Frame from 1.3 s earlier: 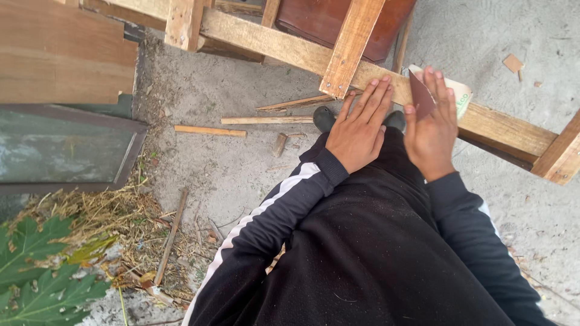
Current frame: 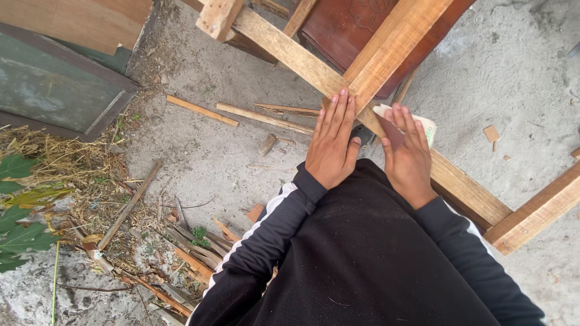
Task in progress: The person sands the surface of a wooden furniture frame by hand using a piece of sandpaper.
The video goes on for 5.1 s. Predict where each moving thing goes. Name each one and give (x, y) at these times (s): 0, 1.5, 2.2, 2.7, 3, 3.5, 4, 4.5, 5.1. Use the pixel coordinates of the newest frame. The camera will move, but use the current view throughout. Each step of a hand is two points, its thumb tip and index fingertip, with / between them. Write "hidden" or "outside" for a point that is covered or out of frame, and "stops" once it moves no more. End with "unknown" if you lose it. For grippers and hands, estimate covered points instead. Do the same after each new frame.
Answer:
folded maroon sandpaper with white backing: (404, 127) (399, 45) (387, 59) (371, 85) (364, 89) (396, 51) (387, 53) (396, 34) (394, 39)
left hand: (356, 140)/(350, 96) (366, 131)/(350, 87) (353, 119)/(338, 77) (337, 124)/(335, 90) (337, 124)/(335, 90) (376, 126)/(356, 82) (375, 109)/(347, 67) (386, 104)/(351, 60) (381, 105)/(351, 66)
right hand: (384, 137)/(387, 110) (387, 76)/(368, 52) (372, 89)/(358, 59) (362, 111)/(337, 92) (365, 112)/(352, 117) (385, 74)/(376, 51) (390, 82)/(372, 75) (394, 61)/(367, 44) (395, 65)/(365, 44)

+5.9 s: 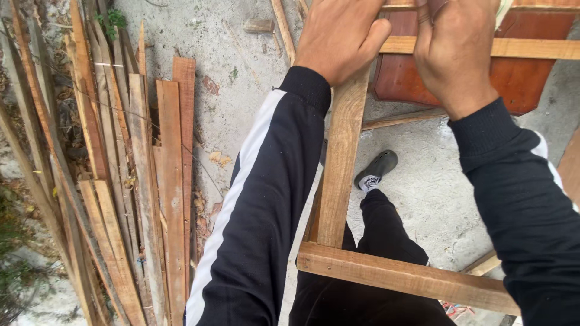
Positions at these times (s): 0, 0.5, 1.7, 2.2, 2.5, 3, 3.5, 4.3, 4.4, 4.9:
folded maroon sandpaper with white backing: (467, 7) outside outside outside outside outside outside outside outside outside
left hand: (378, 22)/(379, 2) outside outside outside outside outside outside (570, 2)/outside outside outside
right hand: (427, 6)/(427, 4) outside outside outside outside outside outside outside outside outside

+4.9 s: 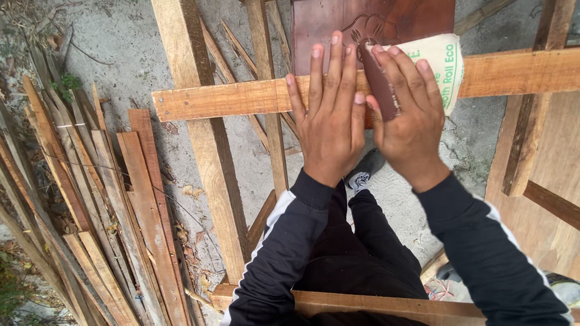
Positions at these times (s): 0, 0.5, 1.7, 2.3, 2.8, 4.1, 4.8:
folded maroon sandpaper with white backing: (411, 74) (482, 61) (464, 69) (506, 59) (498, 68) outside outside
left hand: (354, 94)/(350, 53) (368, 81)/(358, 40) (367, 81)/(362, 41) (365, 77)/(359, 39) (372, 75)/(364, 35) (490, 69)/(489, 27) (493, 68)/(488, 22)
right hand: (378, 94)/(390, 59) (433, 75)/(438, 44) (414, 94)/(426, 60) (446, 77)/(456, 51) (443, 76)/(464, 58) outside outside

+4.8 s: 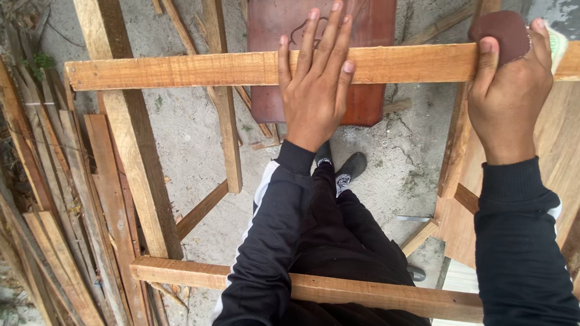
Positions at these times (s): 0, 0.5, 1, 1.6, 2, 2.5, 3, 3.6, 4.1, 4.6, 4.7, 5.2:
folded maroon sandpaper with white backing: (517, 41) (448, 44) (433, 45) (526, 44) (543, 41) (559, 65) (544, 71) outside (567, 78) outside outside outside
left hand: (351, 60)/(349, 20) (352, 61)/(350, 21) (355, 60)/(354, 21) (413, 76)/(415, 33) (433, 72)/(438, 29) (426, 70)/(430, 27) (426, 71)/(428, 28) (428, 68)/(429, 26) (477, 79)/(485, 38) (471, 73)/(476, 34) (484, 72)/(489, 27) outside
right hand: (485, 36)/(475, 42) (423, 49)/(433, 39) (403, 59)/(409, 55) (470, 61)/(494, 34) (495, 56)/(507, 38) (519, 75)/(549, 48) (519, 86)/(557, 51) (560, 79)/outside (532, 75)/(529, 64) outside outside outside

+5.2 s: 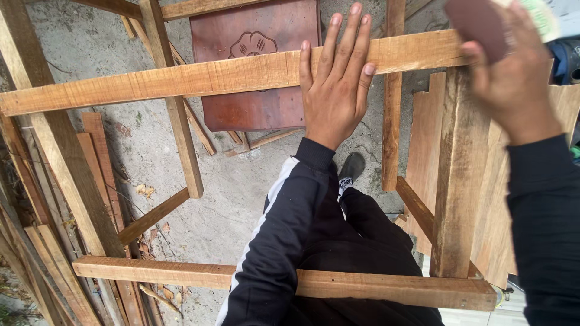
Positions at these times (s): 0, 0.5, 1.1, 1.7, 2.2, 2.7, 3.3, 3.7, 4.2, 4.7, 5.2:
folded maroon sandpaper with white backing: (500, 23) (440, 32) (504, 35) (424, 31) (416, 39) (381, 42) (333, 52) (381, 45) (379, 43) (358, 53) (421, 40)
left hand: (370, 63)/(365, 23) (368, 63)/(364, 24) (370, 59)/(367, 17) (326, 69)/(316, 29) (306, 69)/(295, 30) (288, 66)/(276, 29) (290, 70)/(280, 33) (289, 72)/(282, 35) (288, 72)/(283, 37) (303, 61)/(296, 23) (279, 70)/(274, 28)
right hand: (470, 46)/(469, 28) (420, 60)/(424, 22) (447, 42)/(473, 3) (372, 45)/(390, 7) (372, 50)/(388, 10) (336, 51)/(360, 10) (304, 66)/(316, 28) (348, 52)/(370, 15) (334, 56)/(358, 19) (328, 77)/(340, 41) (385, 44)/(416, 12)

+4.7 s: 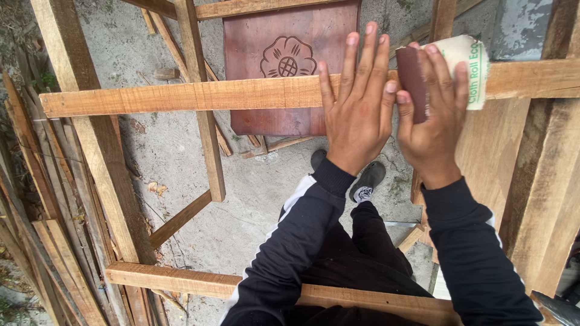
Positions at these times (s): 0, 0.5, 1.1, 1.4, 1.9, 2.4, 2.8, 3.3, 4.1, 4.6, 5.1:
folded maroon sandpaper with white backing: (441, 76) (521, 70) (429, 75) (494, 68) (424, 73) (524, 66) (568, 66) (553, 66) (512, 72) (508, 72) (537, 75)
left hand: (387, 83)/(383, 42) (361, 90)/(362, 47) (361, 88)/(358, 51) (361, 88)/(357, 51) (365, 84)/(363, 48) (364, 86)/(359, 49) (418, 93)/(420, 53) (438, 84)/(443, 45) (437, 86)/(444, 45) (391, 73)/(386, 34) (393, 74)/(390, 39)
right hand: (403, 98)/(420, 61) (478, 71)/(517, 39) (386, 92)/(407, 52) (439, 76)/(466, 39) (389, 100)/(404, 63) (464, 73)/(489, 34) (524, 72)/(572, 40) (492, 78)/(533, 42) (464, 100)/(492, 60) (471, 80)/(511, 42) (480, 76)/(524, 43)

